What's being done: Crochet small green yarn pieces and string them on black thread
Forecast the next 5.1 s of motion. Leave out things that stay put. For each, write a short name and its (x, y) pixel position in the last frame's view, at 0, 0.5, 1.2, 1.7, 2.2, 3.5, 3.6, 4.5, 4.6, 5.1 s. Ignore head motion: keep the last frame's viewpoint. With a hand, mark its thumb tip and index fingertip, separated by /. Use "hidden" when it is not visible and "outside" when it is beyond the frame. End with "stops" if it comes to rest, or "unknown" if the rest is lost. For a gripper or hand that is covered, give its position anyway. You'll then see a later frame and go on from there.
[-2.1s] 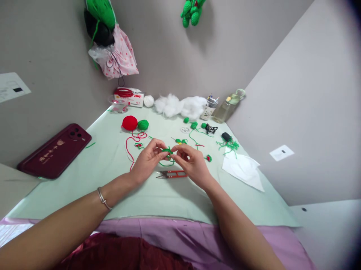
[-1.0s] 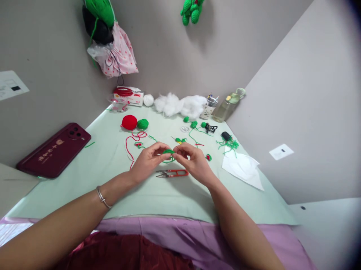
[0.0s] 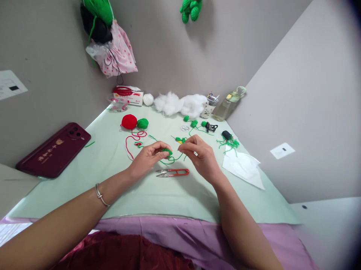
small green and red crochet piece: (167, 151) (169, 156) (167, 156) (166, 159) (171, 158) (171, 159) (171, 159) (169, 160) (169, 161) (169, 164)
metal yarn needle: (179, 149) (175, 154) (194, 143) (210, 135) (186, 146) (179, 155) (179, 155) hidden hidden hidden
green yarn strand: (177, 159) (178, 163) (171, 165) (185, 149) (182, 157) (179, 160) (179, 160) (167, 168) (167, 169) (167, 172)
left hand: (170, 152)/(171, 152) (173, 156)/(174, 157) (173, 158)/(170, 157) (173, 162)/(166, 159) (174, 157)/(174, 158) (174, 159)/(175, 158) (174, 159)/(176, 158) (174, 158)/(172, 158) (174, 158)/(171, 159) (174, 160)/(170, 161)
right hand: (183, 148)/(178, 152) (180, 152)/(175, 154) (173, 156)/(169, 158) (217, 130)/(215, 134) (188, 147)/(187, 149) (184, 153)/(179, 155) (184, 153)/(179, 155) (174, 158)/(170, 158) (174, 158)/(170, 160) (171, 159)/(167, 160)

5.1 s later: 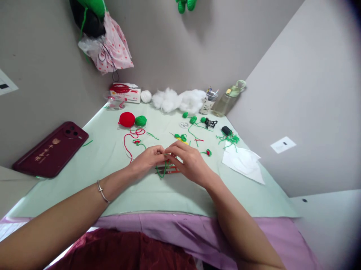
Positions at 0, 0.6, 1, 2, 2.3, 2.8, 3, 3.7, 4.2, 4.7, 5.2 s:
metal yarn needle: hidden hidden hidden (174, 140) (216, 125) (188, 140) (180, 152) (177, 156) (172, 152) (170, 148) (199, 130)
green yarn strand: (165, 169) (163, 170) (160, 172) (176, 159) (192, 151) (185, 154) (179, 158) (179, 160) (165, 165) (169, 156) (185, 144)
left hand: (172, 157)/(168, 157) (170, 162)/(168, 157) (172, 161)/(164, 158) (174, 163)/(169, 162) (174, 165)/(171, 163) (173, 160)/(173, 159) (173, 159)/(172, 157) (173, 160)/(173, 159) (171, 156)/(169, 155) (171, 162)/(166, 158) (173, 160)/(168, 157)
right hand: (169, 156)/(165, 156) (170, 154)/(163, 158) (170, 155)/(162, 158) (181, 140)/(174, 143) (221, 121)/(216, 124) (191, 140)/(190, 141) (181, 150)/(179, 152) (180, 153)/(177, 157) (173, 152)/(172, 154) (173, 150)/(171, 152) (203, 127)/(202, 130)

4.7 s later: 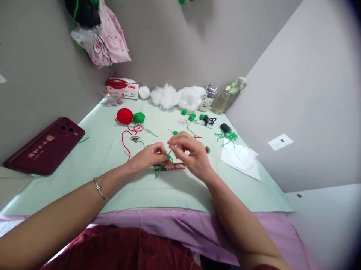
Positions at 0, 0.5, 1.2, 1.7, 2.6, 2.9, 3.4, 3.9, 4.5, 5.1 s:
metal yarn needle: (170, 145) (199, 127) (178, 151) (176, 153) (172, 148) (171, 146) (182, 139) (177, 148) (174, 151) (179, 144)
green yarn strand: (169, 153) (185, 141) (177, 154) (177, 156) (162, 164) (172, 153) (176, 144) (176, 152) stops
left hand: (171, 159)/(166, 155) (173, 158)/(167, 154) (172, 156)/(172, 155) (171, 158)/(172, 156) (172, 151)/(165, 150) (171, 153)/(167, 151) (171, 155)/(170, 151) (170, 152)/(171, 151) (171, 154)/(172, 154) (171, 150)/(167, 150)
right hand: (173, 147)/(171, 149) (204, 124)/(202, 127) (181, 148)/(177, 152) (180, 150)/(177, 154) (170, 152)/(166, 154) (177, 144)/(175, 147) (184, 139)/(184, 140) (182, 146)/(177, 149) (178, 149)/(175, 153) (171, 152)/(165, 150)

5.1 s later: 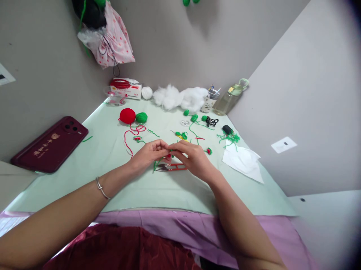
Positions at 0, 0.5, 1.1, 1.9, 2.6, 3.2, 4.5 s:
metal yarn needle: (182, 145) (187, 137) (179, 146) (176, 151) (192, 138) (207, 126) (174, 146)
green yarn strand: (178, 153) (178, 152) (176, 146) (175, 146) (182, 143) (188, 141) (176, 156)
right hand: (172, 152)/(167, 150) (193, 137)/(191, 140) (184, 145)/(179, 148) (181, 149)/(176, 152) (175, 151)/(168, 153) (212, 125)/(211, 128) (177, 147)/(173, 147)

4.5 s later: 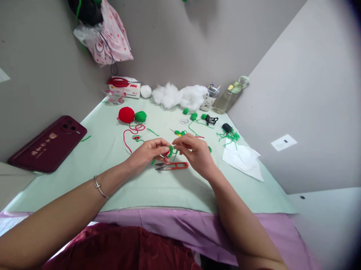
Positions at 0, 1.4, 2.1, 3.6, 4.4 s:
small green and red crochet piece: (169, 151) (166, 149) (168, 145) (166, 147) (163, 143)
green yarn strand: (175, 155) (172, 140) (172, 140) (171, 144) (170, 142)

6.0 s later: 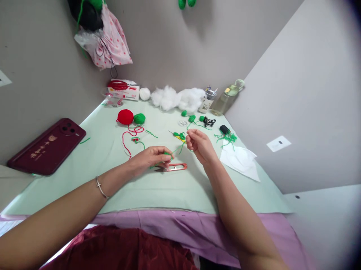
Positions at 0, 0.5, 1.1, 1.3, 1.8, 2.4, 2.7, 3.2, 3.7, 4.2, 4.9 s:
small green and red crochet piece: (168, 154) (155, 140) (159, 142) (160, 143) (157, 140) (136, 126) (135, 128) (132, 130) stops
orange thread snips: (173, 167) (163, 167) (168, 145) (168, 146) (171, 153) (173, 170) stops
metal yarn needle: (187, 134) hidden hidden hidden hidden hidden hidden (165, 144) (171, 138) (182, 135) (194, 128)
green yarn strand: (182, 149) (159, 156) (156, 156) (156, 156) (160, 155) (156, 147) (158, 148) (158, 156) (167, 146) (173, 144) (179, 143)
left hand: (172, 157)/(172, 158) (162, 142)/(163, 139) (164, 145)/(166, 138) (165, 147)/(167, 140) (163, 143)/(164, 136) (145, 125)/(143, 123) (150, 131)/(152, 126) (165, 143)/(165, 149) (167, 145)/(166, 148) (170, 152)/(169, 157) (170, 153)/(167, 157)
right hand: (187, 132)/(187, 134) (169, 169)/(165, 169) (170, 146)/(171, 155) (169, 147)/(171, 156) (173, 150)/(171, 158) (162, 148)/(161, 151) (166, 147)/(163, 149) (165, 145)/(165, 144) (177, 132)/(174, 136) (188, 126)/(185, 132) (198, 124)/(194, 124)

